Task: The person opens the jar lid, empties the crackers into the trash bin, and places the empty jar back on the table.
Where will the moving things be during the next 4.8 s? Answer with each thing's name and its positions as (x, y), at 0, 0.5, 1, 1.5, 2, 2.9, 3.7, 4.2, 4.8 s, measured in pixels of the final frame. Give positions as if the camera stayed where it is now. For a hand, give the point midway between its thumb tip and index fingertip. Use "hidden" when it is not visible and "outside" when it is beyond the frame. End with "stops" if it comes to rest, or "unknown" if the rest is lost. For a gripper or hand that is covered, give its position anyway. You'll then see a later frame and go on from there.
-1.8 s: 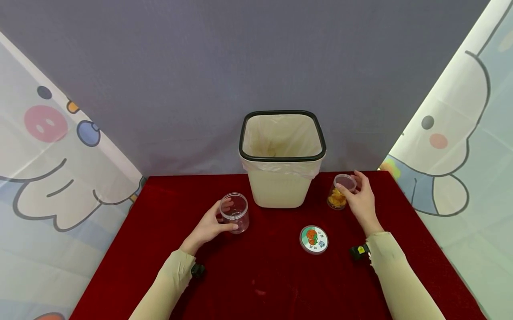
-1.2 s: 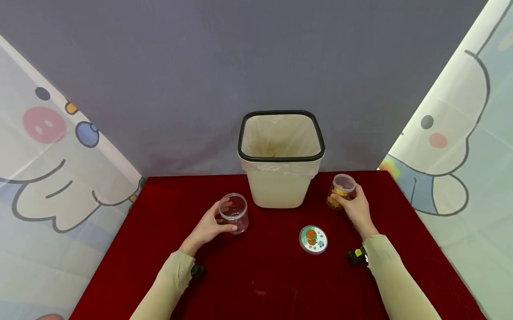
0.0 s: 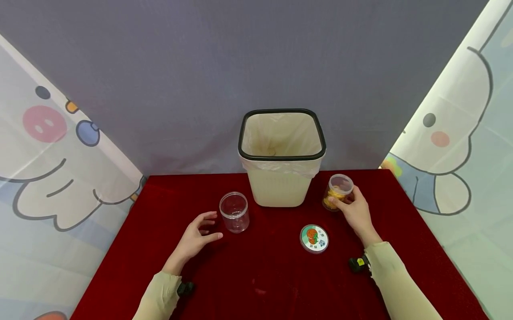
small clear jar of crackers: (336, 196) (325, 204) (313, 215) (300, 228) (291, 239) (287, 244) stops
translucent round jar lid: (341, 184) (329, 192) (316, 205) (301, 219) (292, 229) (287, 237) stops
left hand: (216, 227) (220, 238) (232, 243) (249, 248) (270, 248) (284, 244) (289, 240) stops
right hand: (341, 192) (328, 202) (314, 215) (299, 228) (290, 240) (285, 247) stops

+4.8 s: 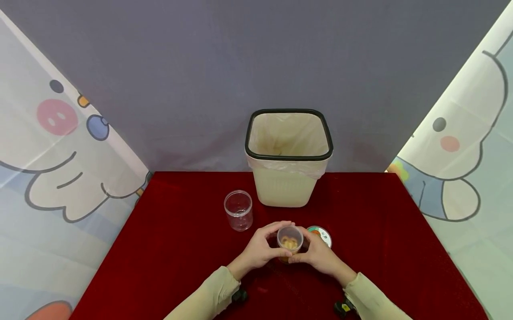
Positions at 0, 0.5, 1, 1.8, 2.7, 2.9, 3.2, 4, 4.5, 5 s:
left hand: (293, 242) (291, 240) (289, 241) (292, 243) (290, 243) (289, 242) (286, 242) (281, 242) (285, 242) (289, 244)

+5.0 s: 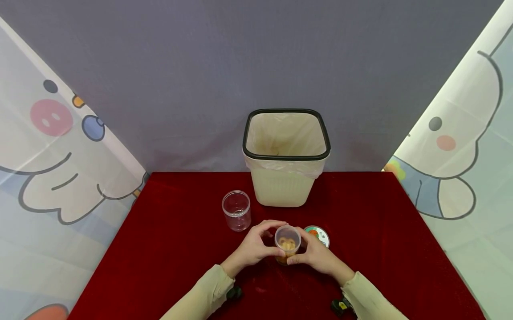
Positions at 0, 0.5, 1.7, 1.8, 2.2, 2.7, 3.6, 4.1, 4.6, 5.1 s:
left hand: (287, 243) (293, 244) (289, 244) (287, 244) (285, 243) (281, 243) (291, 244) (297, 246) (290, 245) (282, 243)

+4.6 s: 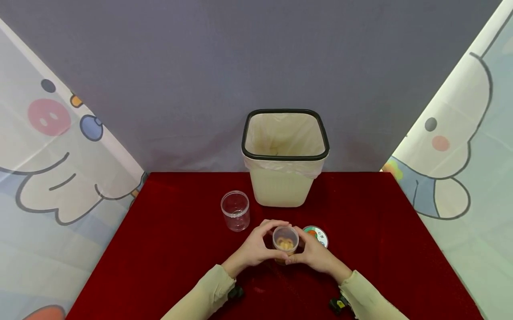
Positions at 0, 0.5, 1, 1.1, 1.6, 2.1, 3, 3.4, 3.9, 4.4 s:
left hand: (289, 245) (281, 243) (276, 242) (277, 241) (285, 241) (294, 244) (287, 243) (281, 242) (279, 240) (286, 241)

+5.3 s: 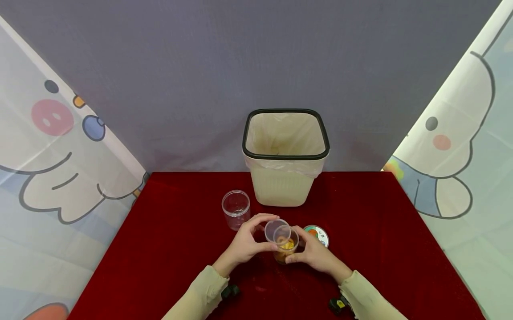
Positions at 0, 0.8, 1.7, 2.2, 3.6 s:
translucent round jar lid: (277, 231) (259, 234) (260, 248) (259, 251) (258, 253)
left hand: (278, 236) (258, 239) (262, 252) (260, 256) (254, 224)

